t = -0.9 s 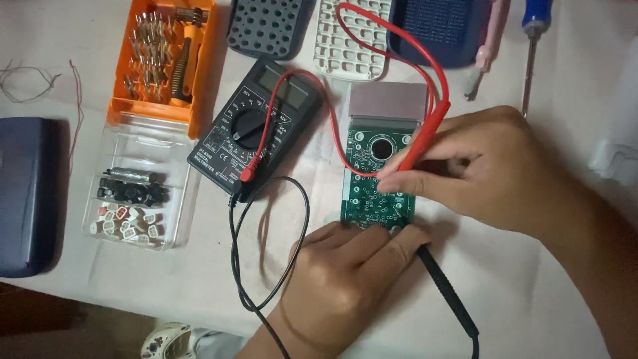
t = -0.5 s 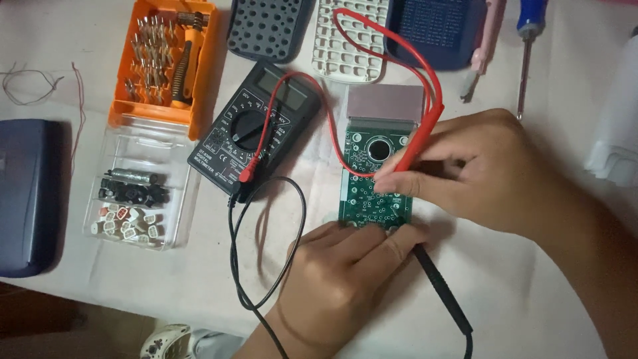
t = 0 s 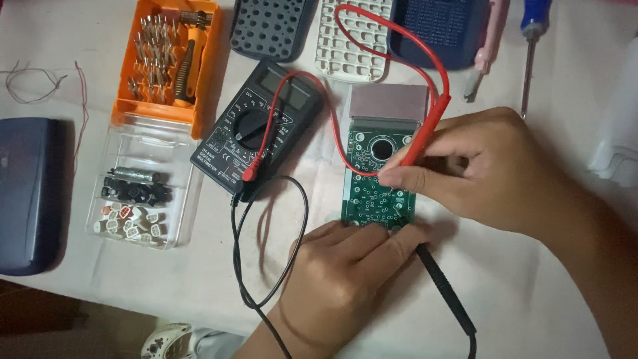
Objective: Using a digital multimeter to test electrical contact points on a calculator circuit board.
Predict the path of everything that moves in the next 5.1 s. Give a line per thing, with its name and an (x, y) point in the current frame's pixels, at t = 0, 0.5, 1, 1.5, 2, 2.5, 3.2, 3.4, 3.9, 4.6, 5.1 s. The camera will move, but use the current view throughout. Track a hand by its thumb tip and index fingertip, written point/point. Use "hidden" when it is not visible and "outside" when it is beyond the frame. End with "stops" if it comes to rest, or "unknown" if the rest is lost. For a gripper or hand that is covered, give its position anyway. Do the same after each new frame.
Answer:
red multimeter probe with lead: (425, 135) (425, 131) (426, 129) (426, 129) (424, 128) (440, 118) (437, 128) (436, 127) (434, 126) (436, 129) (423, 147)
black multimeter probe with lead: (437, 276) (436, 273) (437, 272) (438, 274) (435, 272) (394, 256) (391, 255) (391, 258) (388, 257) (391, 257) (393, 254)
left hand: (416, 247)/(434, 222) (414, 245)/(425, 224) (416, 246)/(425, 225) (419, 245)/(425, 226) (414, 242)/(424, 227) (380, 223)/(398, 204) (368, 228)/(390, 205) (373, 230)/(392, 209) (377, 229)/(394, 206) (375, 232)/(394, 208) (392, 229)/(395, 207)
right hand: (381, 179)/(386, 170) (381, 179)/(387, 170) (383, 177)/(388, 168) (383, 177)/(390, 169) (382, 178)/(390, 172) (394, 161)/(393, 154) (393, 163)/(389, 159) (391, 164)/(390, 158) (393, 162)/(389, 161) (392, 165)/(389, 161) (386, 171)/(386, 168)

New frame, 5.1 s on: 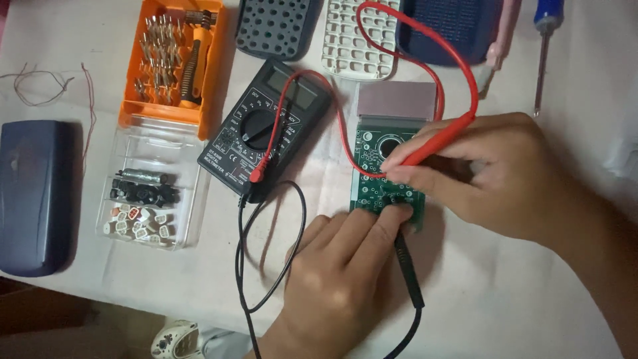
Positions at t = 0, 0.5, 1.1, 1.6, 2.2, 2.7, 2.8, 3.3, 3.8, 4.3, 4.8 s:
red multimeter probe with lead: (434, 146) (437, 140) (439, 148) (439, 143) (440, 144) (443, 144) (444, 144) (444, 147) (443, 149) (446, 139) (447, 140)
black multimeter probe with lead: (404, 255) (408, 255) (406, 255) (406, 255) (405, 257) (405, 256) (405, 257) (405, 257) (402, 256) (393, 252) (391, 249)
left hand: (402, 230)/(405, 208) (394, 229)/(405, 205) (389, 232)/(404, 206) (395, 232)/(405, 208) (387, 229)/(403, 207) (383, 229)/(404, 207) (387, 230)/(405, 208) (387, 228)/(404, 206) (390, 226)/(402, 206) (381, 224)/(397, 203) (377, 225)/(397, 201)

